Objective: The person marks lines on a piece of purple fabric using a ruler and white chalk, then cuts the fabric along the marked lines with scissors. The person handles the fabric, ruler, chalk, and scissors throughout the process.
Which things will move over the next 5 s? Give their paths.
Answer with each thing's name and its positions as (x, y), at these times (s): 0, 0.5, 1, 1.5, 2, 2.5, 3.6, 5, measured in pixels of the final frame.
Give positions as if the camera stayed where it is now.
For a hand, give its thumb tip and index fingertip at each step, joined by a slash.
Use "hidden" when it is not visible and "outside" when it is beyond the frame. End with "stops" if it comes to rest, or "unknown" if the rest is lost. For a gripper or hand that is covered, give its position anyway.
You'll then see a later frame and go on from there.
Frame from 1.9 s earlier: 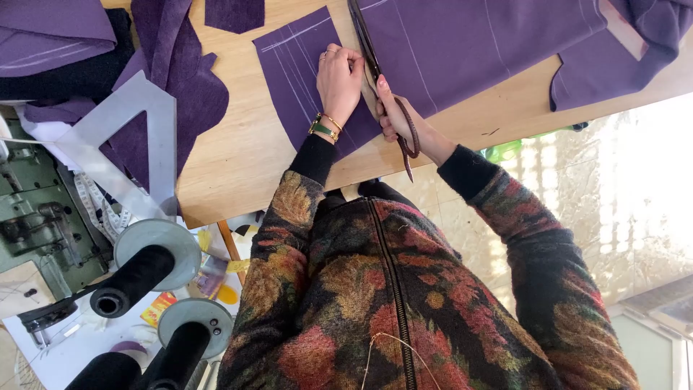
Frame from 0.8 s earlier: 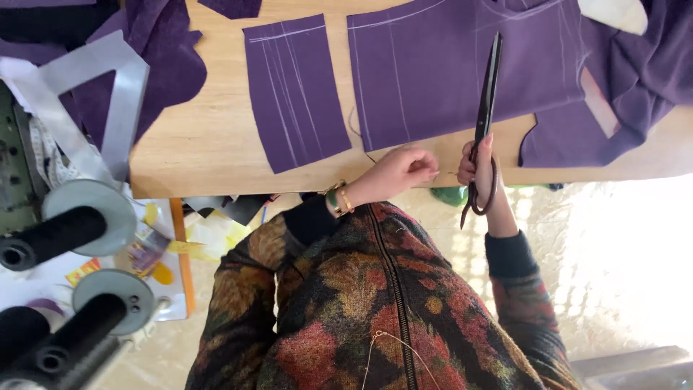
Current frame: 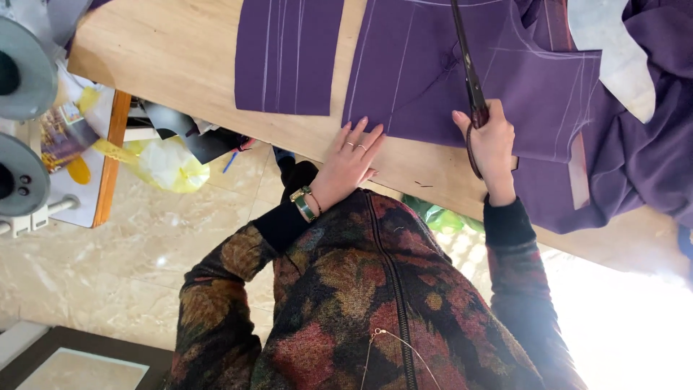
large tailor's scissors: (473, 89) (465, 90) (461, 78) stops
long clear ruler with red markings: (570, 114) (570, 114) (570, 114) (597, 110) (587, 100) (660, 49) (447, 79) (447, 79)
left hand: (374, 173)/(385, 137) (353, 135)/(345, 108) (335, 61)/(314, 38) (337, 78)/(323, 38) (332, 80)/(320, 51) (394, 162)/(399, 148) (395, 152)/(404, 140) (314, 85)/(299, 44)
right hand: (456, 113)/(479, 114) (451, 122)/(479, 102) (479, 129)/(504, 105) (570, 141)/(588, 139) (585, 136)/(588, 151) (637, 136)/(625, 154) (568, 93)/(585, 90) (407, 70)/(420, 68)

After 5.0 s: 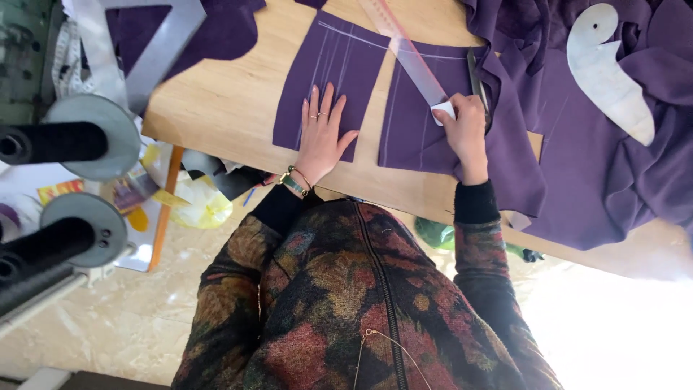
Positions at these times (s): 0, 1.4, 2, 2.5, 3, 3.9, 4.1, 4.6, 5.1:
long clear ruler with red markings: (412, 60) (293, 163) (338, 154) (336, 164) (338, 176) (342, 170) stops
white tailor's chalk: (443, 112) (425, 130) (396, 39) (378, 22) (376, 28) (372, 69) (369, 79) (368, 160) (367, 111)
small purple fabric panel with chalk lines: (332, 87) (318, 88) stops
left hand: (357, 130)/(345, 96) (295, 109)/(303, 115) (347, 127)/(337, 100) (347, 124)/(335, 99) stops
right hand: (436, 111)/(447, 109) (422, 123)/(419, 129) (397, 43)/(400, 22) (376, 22)/(378, 12) (375, 27)/(378, 17) (372, 69)/(370, 59) (371, 79)/(367, 71) (370, 162)/(363, 155) (367, 112)/(366, 104)

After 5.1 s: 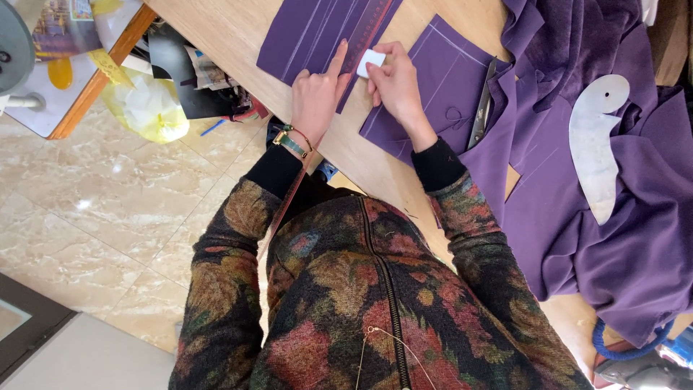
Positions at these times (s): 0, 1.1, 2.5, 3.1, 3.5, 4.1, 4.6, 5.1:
long clear ruler with red markings: (319, 128) (219, 88) (166, 122) (171, 109) (163, 101) (160, 100) (149, 101) (142, 102)
white tailor's chalk: (371, 63) (393, 143) outside (426, 78) (424, 79) (415, 82) (361, 92) (338, 90)
left hand: (349, 75)/(344, 41) outside/(167, 9) (231, 91)/(215, 107) (252, 91)/(228, 92) (254, 85)/(228, 88) stops
right hand: (370, 64)/(373, 55) (395, 145)/(391, 143) outside (437, 77)/(424, 79) (434, 77)/(425, 81) (413, 83)/(433, 70) (358, 96)/(369, 78) (337, 94)/(340, 81)

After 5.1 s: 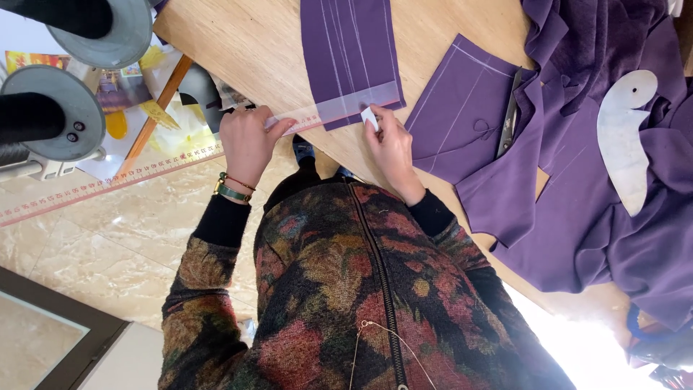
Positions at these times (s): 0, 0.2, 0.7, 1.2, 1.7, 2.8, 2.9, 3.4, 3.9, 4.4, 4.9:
long clear ruler with red markings: (198, 152) (197, 152) (227, 144) (221, 137) (233, 154) (223, 149) (220, 145) (210, 138) (208, 141) (201, 142) (201, 142)
white tailor's chalk: (370, 118) (367, 120) (368, 125) (364, 141) (362, 141) (364, 148) (367, 148) (369, 143) (376, 115) (369, 93) (363, 95)
left hand: (293, 122)/(268, 128) (295, 122)/(269, 128) (294, 121)/(269, 128) (287, 104)/(267, 113) (293, 115)/(273, 119) (291, 111)/(269, 114) (293, 111)/(270, 115) (291, 104)/(267, 109) stops
right hand: (369, 122)/(372, 110) (366, 123)/(366, 111) (370, 131)/(374, 125) (363, 143)/(367, 144) (367, 144)/(365, 135) (365, 149)/(367, 147) (368, 148)/(370, 147) (368, 145)/(371, 145) (379, 120)/(381, 110) (371, 101)/(372, 85) (363, 101)/(362, 89)

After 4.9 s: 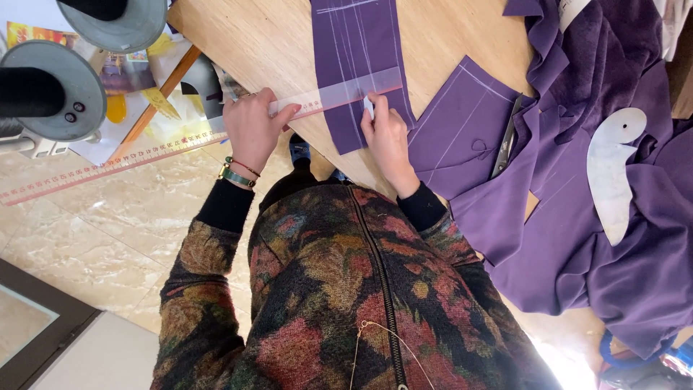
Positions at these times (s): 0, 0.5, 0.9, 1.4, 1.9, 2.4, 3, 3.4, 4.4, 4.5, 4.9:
long clear ruler with red markings: (204, 135) (206, 119) (204, 110) (205, 151) (214, 149) (200, 142) (194, 143) (192, 144) (188, 144) (187, 143) (196, 124)
white tailor's chalk: (369, 106) (386, 132) (372, 115) (353, 115) (351, 123) (352, 123) (362, 99) (361, 99) (349, 93) (359, 102) (348, 122)
small purple fabric panel with chalk lines: (361, 67) (361, 67) (360, 66) (354, 76) (346, 85) stops
left hand: (298, 107)/(273, 108) (292, 91)/(266, 94) (290, 76)/(262, 81) (279, 112)/(252, 117) (288, 112)/(263, 115) (282, 107)/(253, 112) (280, 106)/(255, 112) (279, 105)/(255, 111) (279, 105)/(255, 109) (280, 106)/(256, 109) (272, 84)/(248, 92)
right hand: (369, 112)/(370, 100) (389, 139)/(389, 121) (376, 118)/(376, 117) (355, 113)/(355, 114) (352, 121)/(353, 124) (352, 123)/(354, 125) (365, 103)/(366, 102) (364, 103)/(366, 101) (355, 108)/(347, 94) (365, 115)/(357, 95) (352, 122)/(356, 122)

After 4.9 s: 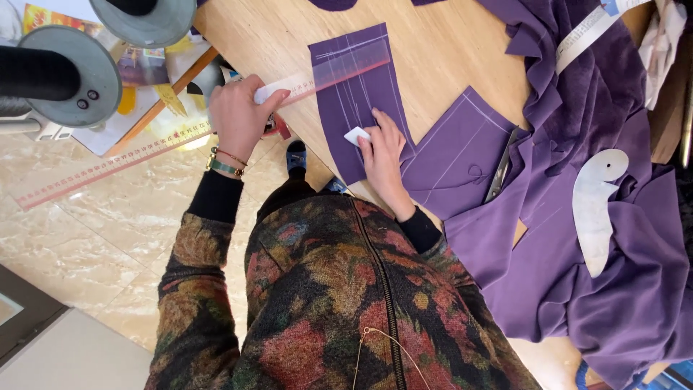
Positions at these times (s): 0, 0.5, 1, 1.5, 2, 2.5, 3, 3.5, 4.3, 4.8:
long clear ruler with red markings: (208, 124) (210, 144) (210, 184) (212, 183) (217, 175) (216, 181) (218, 195) (232, 226) (226, 234) (217, 236)
white tailor's chalk: (356, 136) (356, 95) (334, 57) (413, 16) (399, 125) (372, 176) (363, 155) (379, 152) (371, 150) (373, 124)
small purple fabric panel with chalk lines: (360, 103) (360, 104) (359, 115) (378, 75) (349, 99) (331, 100) stops
left hand: (287, 93)/(262, 99) (267, 104)/(241, 116) (265, 142)/(243, 150) (263, 144)/(246, 154) (266, 138)/(249, 150) (260, 141)/(245, 149) (261, 159)/(241, 173) (285, 189)/(263, 197) (280, 188)/(259, 199) (279, 186)/(256, 196)
right hand: (360, 137)/(363, 137) (355, 94)/(362, 92) (340, 55)/(337, 49) (409, 15)/(417, 11) (397, 126)/(402, 130) (372, 178)/(379, 177) (360, 158)/(368, 157) (377, 152)/(382, 152) (368, 148)/(373, 149) (374, 128)/(378, 110)

